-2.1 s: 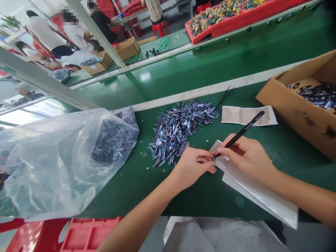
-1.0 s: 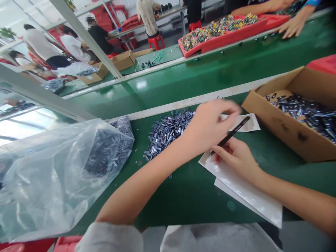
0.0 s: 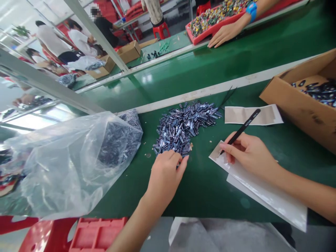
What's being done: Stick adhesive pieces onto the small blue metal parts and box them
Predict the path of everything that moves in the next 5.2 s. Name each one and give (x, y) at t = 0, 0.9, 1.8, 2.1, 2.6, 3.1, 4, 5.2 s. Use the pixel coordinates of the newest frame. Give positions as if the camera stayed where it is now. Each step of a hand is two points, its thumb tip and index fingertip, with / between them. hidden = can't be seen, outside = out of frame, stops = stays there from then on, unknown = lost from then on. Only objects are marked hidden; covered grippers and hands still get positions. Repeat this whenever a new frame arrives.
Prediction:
black tweezers: (240, 131) (242, 131) (243, 134) (244, 135) (263, 154) (243, 135) (246, 127) (241, 132)
left hand: (187, 157)/(184, 165) (184, 155)/(186, 158) (224, 165)/(221, 161) (224, 165)/(222, 161) (222, 161)/(223, 161) outside (193, 167)/(195, 170) (210, 159)/(216, 158)
right hand: (220, 144)/(225, 150) (221, 145)/(226, 150) (222, 149)/(224, 153) (222, 149)/(223, 153) (230, 159)/(230, 159) (224, 143)/(228, 143) (224, 141)/(226, 142) (218, 143)/(223, 149)

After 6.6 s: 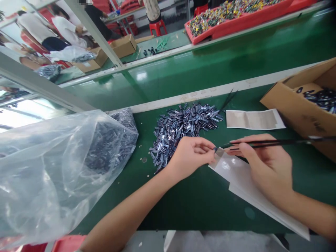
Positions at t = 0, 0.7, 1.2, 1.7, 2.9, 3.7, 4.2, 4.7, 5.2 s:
black tweezers: (268, 143) (270, 123) (249, 124) (253, 125) (256, 129) (257, 136) (262, 145) (256, 136) (251, 128)
left hand: (215, 154)/(214, 151) (233, 143)/(238, 144) (222, 165)/(226, 161) (219, 164)/(222, 162) (232, 162)/(227, 158) (235, 167)/(231, 162) (230, 157)/(227, 155) unknown
right hand: (238, 145)/(238, 143) (243, 130)/(242, 134) (229, 136)/(233, 141) (231, 136)/(235, 142) (236, 140)/(237, 145) (232, 150)/(233, 155) (243, 148)/(243, 147) (238, 138)/(242, 145) (230, 138)/(234, 144)

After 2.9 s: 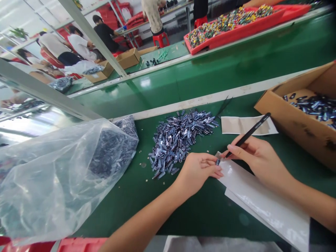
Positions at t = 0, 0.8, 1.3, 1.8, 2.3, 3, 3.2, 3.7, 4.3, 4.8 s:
black tweezers: (247, 136) (247, 142) (252, 151) (247, 142) (243, 134) (248, 133) (247, 133) (247, 138) (246, 142) (264, 148)
small blue metal part: hidden hidden hidden hidden hidden (190, 160) (190, 160) (219, 163) (220, 166) (219, 159)
right hand: (228, 146)/(230, 150) (225, 156)/(226, 161) (235, 154)/(234, 153) (231, 144)/(235, 151) (224, 144)/(228, 149) (226, 144)/(230, 151) (226, 144)/(230, 151) (226, 149)/(229, 155) (224, 155)/(226, 160) (238, 152)/(237, 151)

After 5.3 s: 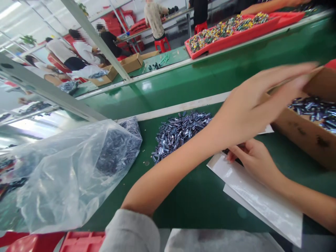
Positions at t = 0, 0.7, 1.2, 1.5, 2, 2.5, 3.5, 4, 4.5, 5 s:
black tweezers: (251, 140) (242, 135) (244, 133) (245, 134) (244, 137) (242, 142) (240, 138) (239, 137) (242, 135) (242, 135)
small blue metal part: hidden hidden (188, 155) (198, 158) (219, 164) (219, 166) hidden hidden hidden hidden
left hand: (282, 74)/(298, 75) (216, 165)/(220, 165) (185, 156)/(186, 158) (198, 162)/(200, 166) (231, 174)/(224, 171) (229, 176)/(224, 172) unknown
right hand: (228, 143)/(232, 149) (224, 143)/(227, 149) (225, 142)/(229, 150) (225, 143)/(229, 149) (225, 148)/(228, 156) (221, 155)/(223, 160) (227, 145)/(233, 154) (221, 147)/(225, 151) (223, 145)/(227, 150) (222, 145)/(227, 151)

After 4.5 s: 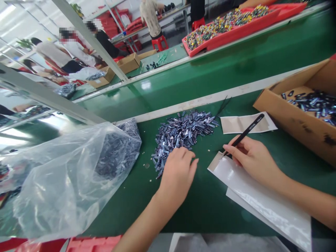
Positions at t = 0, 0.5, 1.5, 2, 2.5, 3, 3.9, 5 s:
small blue metal part: hidden (188, 159) (211, 161) (217, 154) (221, 157) (226, 160) (223, 161) hidden
left hand: (196, 159)/(196, 161) (188, 159)/(192, 160) (211, 161)/(211, 155) (229, 157)/(226, 151) (231, 158)/(229, 167) (233, 166)/(230, 167) (228, 165)/(225, 166) (317, 61)/(297, 106)
right hand: (224, 145)/(229, 150) (224, 145)/(229, 151) (226, 146)/(224, 144) (230, 148)/(226, 146) (232, 151)/(227, 148) (231, 150)/(230, 150) (228, 154)/(229, 157) (228, 147)/(230, 149)

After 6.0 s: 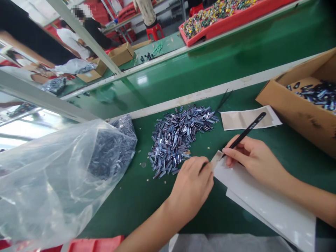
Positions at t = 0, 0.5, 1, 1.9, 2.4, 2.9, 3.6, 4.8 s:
black tweezers: (245, 134) (244, 134) (246, 135) (248, 156) (270, 174) (250, 135) (244, 139) hidden
small blue metal part: hidden (185, 154) (215, 162) (218, 163) (219, 165) (321, 71) hidden hidden
left hand: (209, 172)/(211, 169) (184, 156)/(184, 160) (218, 167)/(217, 163) (222, 169)/(221, 165) (223, 166)/(223, 163) (320, 72)/(314, 82) (175, 177)/(176, 163) outside
right hand: (223, 149)/(227, 153) (223, 150)/(227, 154) (225, 151)/(227, 154) (227, 163)/(223, 166) (230, 171)/(223, 170) (227, 149)/(229, 147) (220, 156)/(222, 156) unknown

